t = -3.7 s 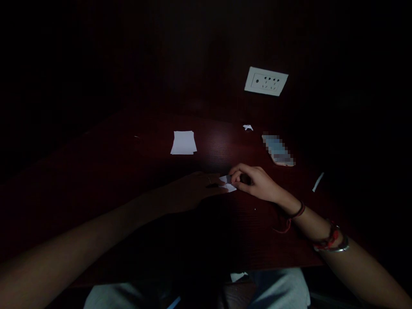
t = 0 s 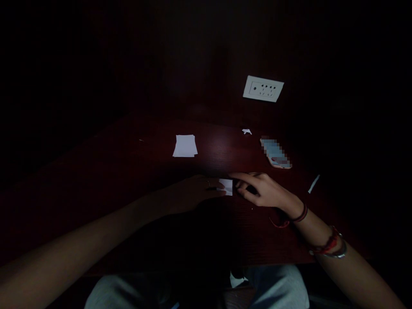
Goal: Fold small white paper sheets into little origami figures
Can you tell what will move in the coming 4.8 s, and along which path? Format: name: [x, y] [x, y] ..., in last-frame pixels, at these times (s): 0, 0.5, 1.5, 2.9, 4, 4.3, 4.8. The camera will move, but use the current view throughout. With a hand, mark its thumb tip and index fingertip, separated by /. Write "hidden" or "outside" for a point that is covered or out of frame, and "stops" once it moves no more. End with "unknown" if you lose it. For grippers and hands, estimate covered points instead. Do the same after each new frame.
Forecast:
left hand: [205, 195]/[228, 195] [204, 196]/[229, 193] [213, 198]/[228, 196] [202, 197]/[227, 195] [208, 196]/[223, 196] stops
right hand: [242, 190]/[230, 175] [236, 191]/[227, 170] [229, 178]/[221, 170] [234, 193]/[222, 186] [237, 191]/[224, 182] [235, 188]/[225, 174] [233, 186]/[226, 168]

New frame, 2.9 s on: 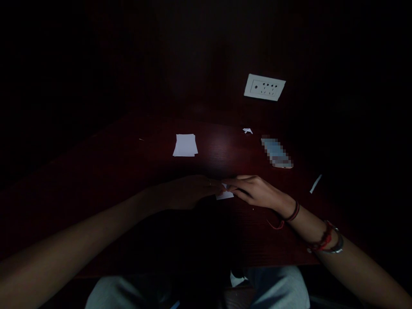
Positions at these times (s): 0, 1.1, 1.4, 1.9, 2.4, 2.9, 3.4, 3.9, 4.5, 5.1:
left hand: [201, 196]/[227, 194] [207, 195]/[223, 195] [206, 196]/[224, 192] [205, 194]/[226, 193] [212, 196]/[225, 192] [205, 192]/[227, 192] stops
right hand: [234, 192]/[222, 184] [237, 190]/[223, 181] [235, 187]/[224, 172] [233, 184]/[226, 167] [228, 184]/[224, 167] [232, 184]/[224, 169] [235, 190]/[224, 177] [236, 189]/[223, 179] [239, 191]/[225, 178] [237, 193]/[221, 183]

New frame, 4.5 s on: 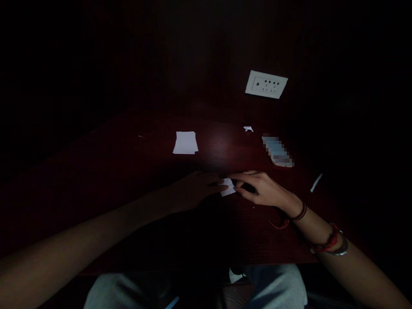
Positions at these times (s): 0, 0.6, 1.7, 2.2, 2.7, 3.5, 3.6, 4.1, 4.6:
left hand: [206, 192]/[228, 190] [204, 191]/[228, 191] [208, 192]/[230, 194] [198, 193]/[227, 192] [218, 200]/[231, 194] [218, 201]/[234, 196] stops
right hand: [240, 190]/[226, 177] [238, 192]/[222, 182] [239, 195]/[226, 175] [240, 191]/[228, 173] [240, 195]/[228, 172] [238, 192]/[225, 175] [237, 192]/[224, 176] [232, 187]/[227, 164] [233, 188]/[227, 164]

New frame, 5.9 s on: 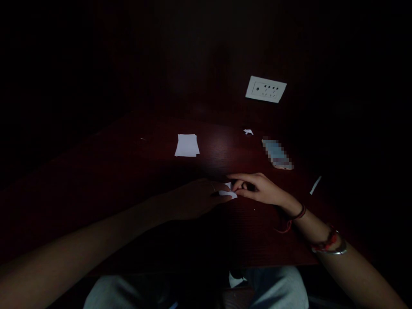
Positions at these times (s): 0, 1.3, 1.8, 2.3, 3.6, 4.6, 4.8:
right hand: [239, 193]/[227, 178] [238, 187]/[228, 172] [237, 186]/[226, 175] [238, 188]/[228, 175] [244, 196]/[230, 175] [245, 196]/[231, 173] [244, 193]/[234, 167]

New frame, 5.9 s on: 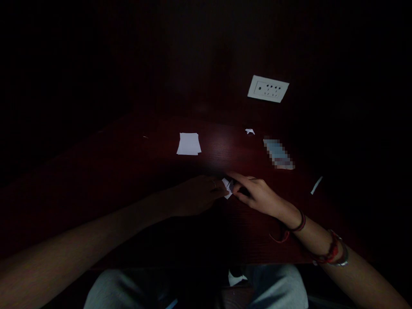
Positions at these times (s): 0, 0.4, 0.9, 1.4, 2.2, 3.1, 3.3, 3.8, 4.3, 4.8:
left hand: [215, 201]/[230, 195] [215, 197]/[231, 192] [215, 197]/[232, 194] [215, 197]/[233, 193] [214, 191]/[229, 185] [218, 199]/[230, 194] [218, 202]/[229, 196] [217, 203]/[231, 197] [218, 205]/[230, 199] [221, 210]/[232, 199]

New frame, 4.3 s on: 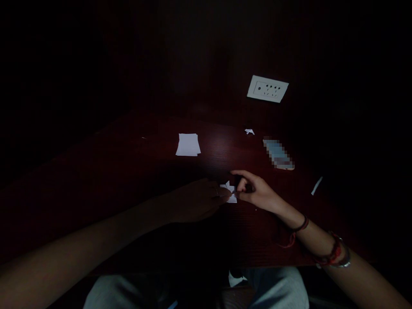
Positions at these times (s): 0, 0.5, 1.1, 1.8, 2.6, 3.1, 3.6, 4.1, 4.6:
left hand: [219, 208]/[231, 202] [222, 213]/[233, 201] [223, 212]/[232, 201] [219, 208]/[232, 201] [217, 206]/[230, 202] [221, 204]/[234, 195] stops
right hand: [237, 195]/[231, 174] [236, 194]/[230, 179] [235, 194]/[231, 178] [242, 194]/[234, 168] [247, 201]/[232, 179] [238, 194]/[234, 164] [239, 194]/[234, 167] [241, 197]/[228, 178] [242, 198]/[230, 180]

